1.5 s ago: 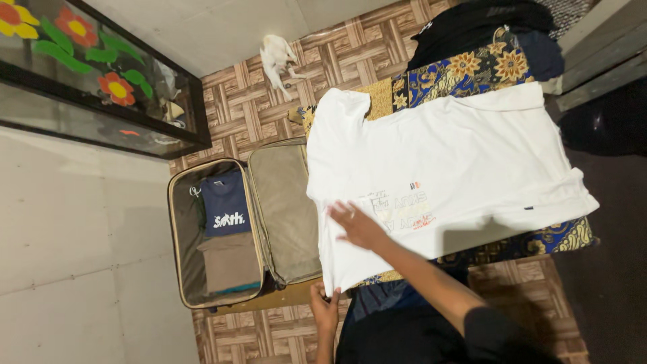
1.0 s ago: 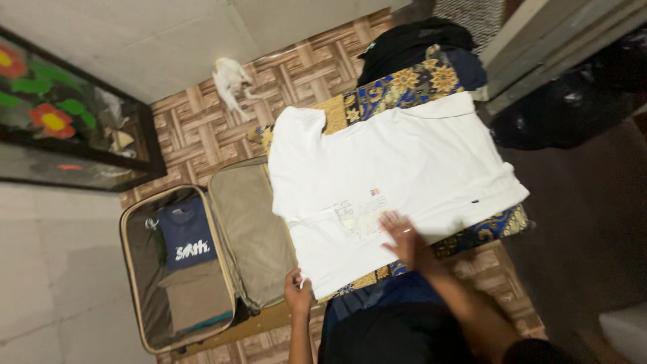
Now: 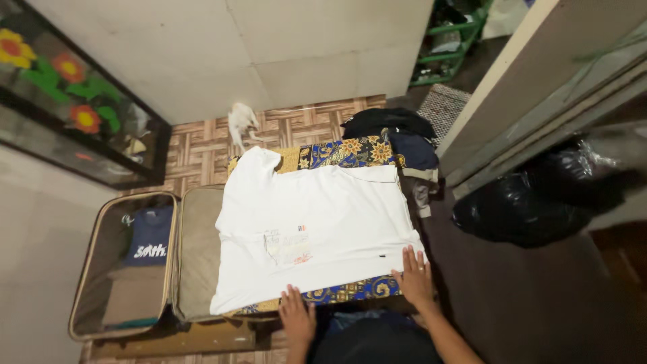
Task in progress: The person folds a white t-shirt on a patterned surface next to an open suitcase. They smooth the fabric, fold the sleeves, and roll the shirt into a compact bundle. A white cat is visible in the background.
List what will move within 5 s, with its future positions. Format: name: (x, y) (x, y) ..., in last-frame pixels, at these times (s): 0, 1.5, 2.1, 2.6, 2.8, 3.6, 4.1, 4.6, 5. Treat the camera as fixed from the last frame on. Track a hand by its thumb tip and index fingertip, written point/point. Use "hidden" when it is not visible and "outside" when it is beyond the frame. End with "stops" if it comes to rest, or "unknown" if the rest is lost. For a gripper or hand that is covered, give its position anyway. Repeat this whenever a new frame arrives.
white t-shirt: (316, 224) (316, 224) (324, 221) (330, 216) (327, 219) (339, 258) (332, 252) (321, 244) (323, 247)
left hand: (313, 297)/(292, 280) (270, 279)/(257, 260) (249, 174)/(253, 148) (252, 163)/(253, 145) (257, 157)/(255, 150) (241, 271)/(247, 256) (241, 235)/(242, 235) (267, 207)/(254, 197) (267, 208)/(254, 198)
right hand: (391, 269)/(405, 245) (318, 249)/(322, 225) (381, 171)/(383, 163) (394, 164)/(396, 160) (399, 169)/(399, 163) (422, 219)/(423, 218) (396, 210)/(397, 205) (341, 199)/(344, 178) (403, 166)/(409, 166)

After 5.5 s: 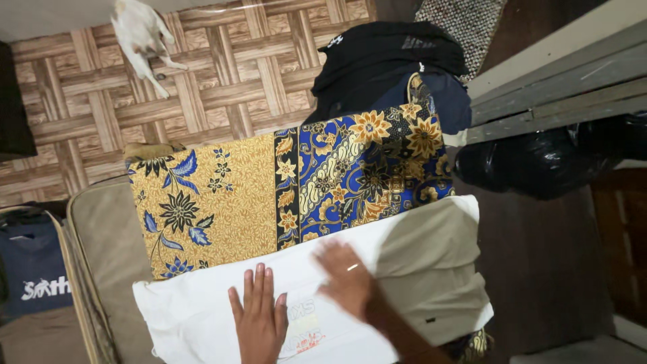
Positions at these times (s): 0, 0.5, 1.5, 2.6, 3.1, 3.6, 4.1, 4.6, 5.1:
white t-shirt: (321, 301) (321, 301) (321, 301) (336, 316) (336, 305) (324, 309) (338, 310) (349, 312) (341, 332)
left hand: (277, 299)/(260, 275) (257, 316)/(238, 293) (219, 327)/(197, 305) outside outside outside outside (200, 337)/(182, 326) (191, 344)/(199, 334)
right hand: (337, 282)/(340, 251) (381, 255)/(397, 226) (340, 287)/(351, 259) outside/(402, 358) outside/(399, 351) (405, 356)/(409, 334) (382, 355)/(397, 328) (389, 346)/(405, 325) (391, 345)/(405, 322)

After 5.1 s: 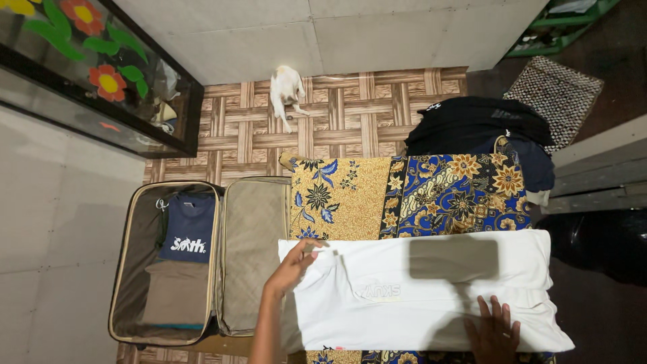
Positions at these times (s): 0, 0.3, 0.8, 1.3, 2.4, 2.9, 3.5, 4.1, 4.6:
left hand: (315, 255)/(320, 250) (308, 245)/(301, 232) (284, 298)/(281, 297) (322, 324)/(317, 303) (348, 335)/(344, 307) (349, 330)/(345, 301) (386, 310)/(362, 290) (358, 264)/(333, 252) (342, 265)/(333, 251)
right hand: (465, 314)/(482, 294) (465, 311)/(481, 292) (457, 319)/(475, 291) (318, 326)/(307, 300) (395, 332)/(407, 303) (500, 325)/(520, 303) (540, 294)/(551, 292) (465, 257)/(468, 230) (508, 251)/(524, 226)

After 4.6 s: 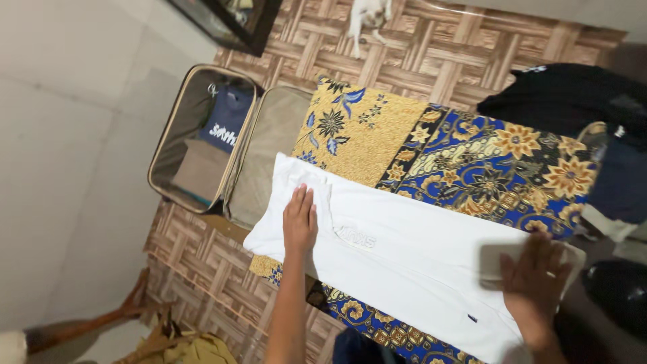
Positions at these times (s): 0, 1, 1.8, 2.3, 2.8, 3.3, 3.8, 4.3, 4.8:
white t-shirt: (399, 258) (399, 258) (399, 258) (399, 258) (399, 258) (387, 259) stops
left hand: (314, 206)/(310, 189) (309, 197)/(301, 174) (305, 195)/(296, 171) (316, 188)/(306, 163) (288, 226)/(273, 202) (241, 252)/(245, 250) (247, 259)/(245, 253) (287, 282)/(291, 261) (296, 281)/(291, 248)
right hand: (505, 256)/(539, 237) (325, 226)/(344, 198) (310, 215)/(324, 186) (519, 222)/(558, 206) (318, 305)/(330, 286) (375, 329)/(388, 324) (294, 309)/(309, 287) (328, 298)/(350, 281) (406, 313)/(431, 300)

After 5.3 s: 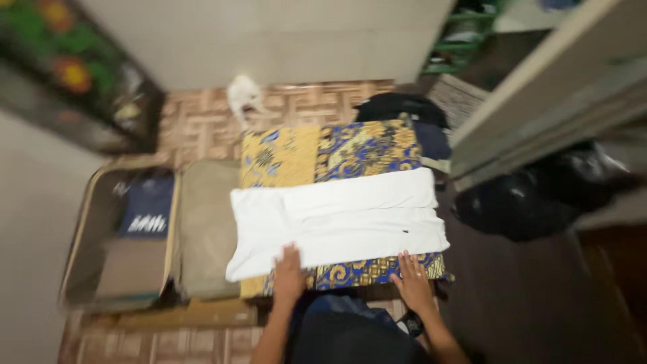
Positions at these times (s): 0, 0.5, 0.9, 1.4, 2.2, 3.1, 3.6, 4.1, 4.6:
left hand: (309, 270)/(298, 247) (400, 275)/(383, 254) (454, 273)/(435, 248) (303, 283)/(291, 267) (285, 284)/(278, 273) (345, 247)/(331, 232) (441, 246)/(426, 228) (461, 264)/(444, 247) (451, 240)/(442, 239)
right hand: (392, 271)/(403, 248) (447, 289)/(444, 268) (493, 295)/(489, 278) (397, 286)/(399, 261) (418, 229)/(421, 224) (454, 236)/(462, 222) (454, 229)/(445, 229) (446, 177)/(441, 176) (427, 159)/(422, 150)

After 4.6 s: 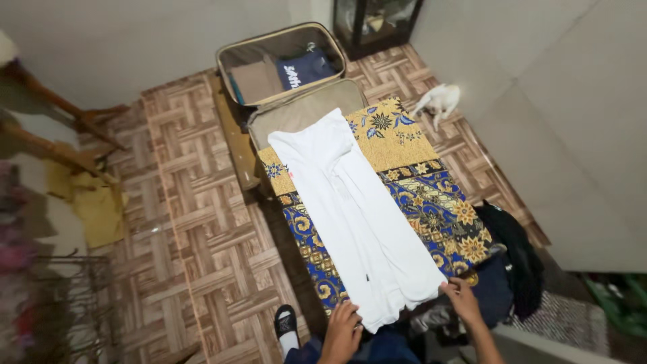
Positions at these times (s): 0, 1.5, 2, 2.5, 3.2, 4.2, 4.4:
white t-shirt: (354, 214) (355, 200) (346, 188) (348, 191) (350, 184) stops
left hand: (360, 324)/(358, 314) (378, 322)/(378, 303) (352, 262)/(345, 267) (361, 280)/(354, 279) (395, 264)/(387, 252) (352, 266)/(350, 264) (349, 266)/(343, 261)
right hand: (439, 276)/(447, 271) (455, 267)/(440, 259) (420, 225)/(418, 218) (419, 233)/(422, 230) (407, 262)/(400, 247) (422, 224)/(420, 223) (426, 220)/(424, 219)

